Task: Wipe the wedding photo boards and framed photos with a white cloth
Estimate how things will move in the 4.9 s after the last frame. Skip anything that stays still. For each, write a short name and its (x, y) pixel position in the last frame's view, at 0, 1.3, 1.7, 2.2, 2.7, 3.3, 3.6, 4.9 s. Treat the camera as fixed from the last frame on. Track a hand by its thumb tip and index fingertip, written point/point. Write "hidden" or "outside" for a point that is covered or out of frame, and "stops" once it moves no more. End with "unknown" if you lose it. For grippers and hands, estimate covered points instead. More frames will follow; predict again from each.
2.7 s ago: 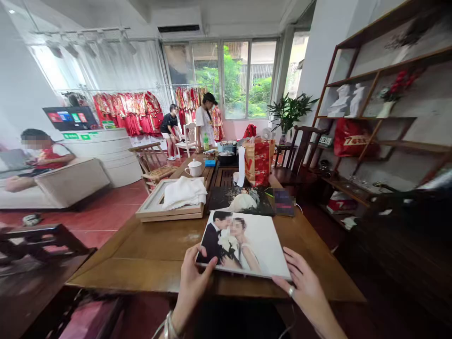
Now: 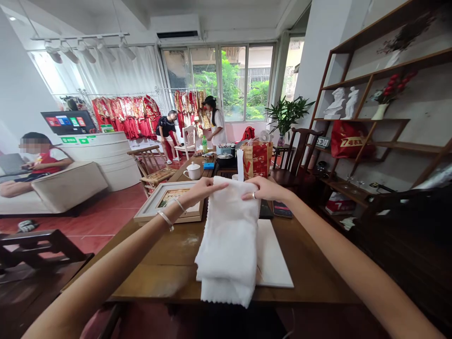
white cloth: (230, 240) (236, 238) (238, 261) (232, 251) (245, 249) (245, 248) (245, 248) (250, 232)
left hand: (229, 186)/(219, 194) (226, 190)/(224, 184) (209, 255)/(222, 257) (231, 193)/(224, 195) (218, 188)/(216, 184) (224, 285)/(226, 269) (220, 299)/(227, 291) unknown
right hand: (244, 201)/(245, 196) (244, 200)/(247, 191) (264, 263)/(252, 255) (252, 203)/(258, 194) (256, 194)/(254, 192) (276, 236)/(276, 230) (297, 294)/(296, 281) (302, 216)/(296, 219)

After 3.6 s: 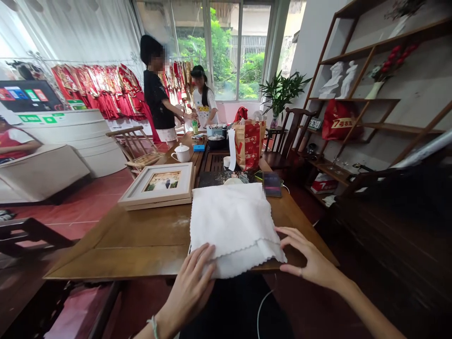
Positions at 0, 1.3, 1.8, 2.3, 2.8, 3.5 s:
white cloth: (234, 227) (238, 212) (238, 213) (240, 215) (241, 214) (234, 191)
right hand: (281, 263)/(281, 252) (291, 194)/(285, 197) (282, 179)/(278, 181) (281, 180)/(278, 183) (280, 184)/(275, 185) (284, 165)/(281, 168)

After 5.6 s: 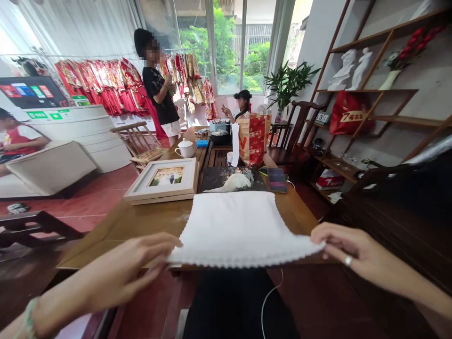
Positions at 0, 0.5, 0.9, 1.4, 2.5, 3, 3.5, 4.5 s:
white cloth: (239, 232) (234, 219) (231, 220) (231, 220) (248, 168) (241, 198) (239, 199) (246, 225)
left hand: (166, 261)/(181, 256) (192, 204)/(186, 210) (194, 203)/(192, 209) (202, 213)/(194, 208) (228, 188)/(218, 164) (222, 181)/(218, 175) (229, 200)/(232, 201) (227, 197)/(215, 189)
right hand: (323, 247)/(318, 249) (273, 195)/(274, 196) (269, 193)/(268, 194) (246, 201)/(243, 193) (253, 190)/(249, 178) (253, 184)/(248, 182) unknown

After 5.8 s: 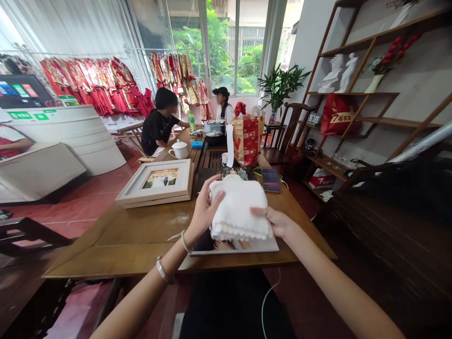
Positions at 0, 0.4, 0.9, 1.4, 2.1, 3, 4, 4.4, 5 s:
white cloth: (239, 208) (254, 235) (250, 230) (265, 225) (275, 224) (260, 214) (266, 223) (247, 203) (255, 222)
white wedding portrait photo board: (233, 244) (233, 244) (233, 244) (233, 244) (234, 225) stops
left hand: (225, 193)/(221, 178) (243, 243)/(223, 206) (237, 233)/(230, 212) (217, 214)/(216, 208) (201, 220)/(197, 210) (203, 222)/(210, 210) (205, 225)/(210, 210) stops
right hand: (247, 205)/(242, 202) (262, 237)/(253, 228) (259, 230)/(251, 224) (276, 217)/(272, 211) (270, 236)/(260, 219) (269, 224)/(258, 208) (268, 240)/(246, 216) (247, 218)/(232, 199) (255, 236)/(237, 214)

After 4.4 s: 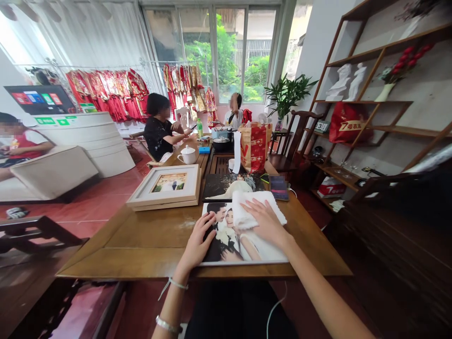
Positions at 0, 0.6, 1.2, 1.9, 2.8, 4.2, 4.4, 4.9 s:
white cloth: (256, 210) (265, 230) (261, 263) (246, 214) (255, 215) (240, 245) (257, 260) (260, 207)
right hand: (256, 225)/(241, 206) (265, 245)/(246, 221) (270, 290)/(239, 256) (246, 232)/(231, 211) (254, 231)/(239, 211) (249, 272)/(223, 240) (268, 284)/(237, 255) (261, 222)/(245, 203)

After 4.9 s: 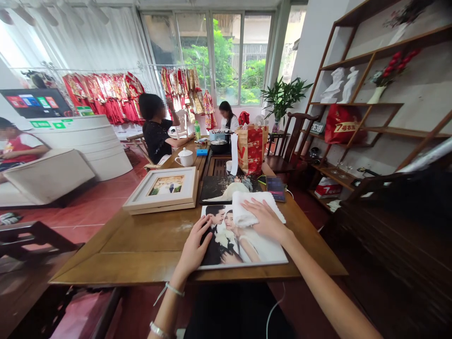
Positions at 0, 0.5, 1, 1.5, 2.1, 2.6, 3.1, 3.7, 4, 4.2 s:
white cloth: (256, 209) (270, 249) (259, 222) (270, 243) (257, 230) (261, 224) (251, 243) (252, 210) (247, 235) (248, 262)
white wedding portrait photo board: (237, 235) (236, 235) (235, 237) (236, 235) (233, 236) (235, 236) (234, 228) (235, 231) (235, 233) (235, 226)
right hand: (257, 224)/(241, 205) (272, 271)/(249, 243) (257, 241)/(241, 218) (268, 262)/(249, 236) (255, 251)/(238, 226) (257, 241)/(244, 219) (255, 267)/(230, 239) (243, 223)/(237, 206) (250, 259)/(227, 232) (256, 288)/(227, 258)

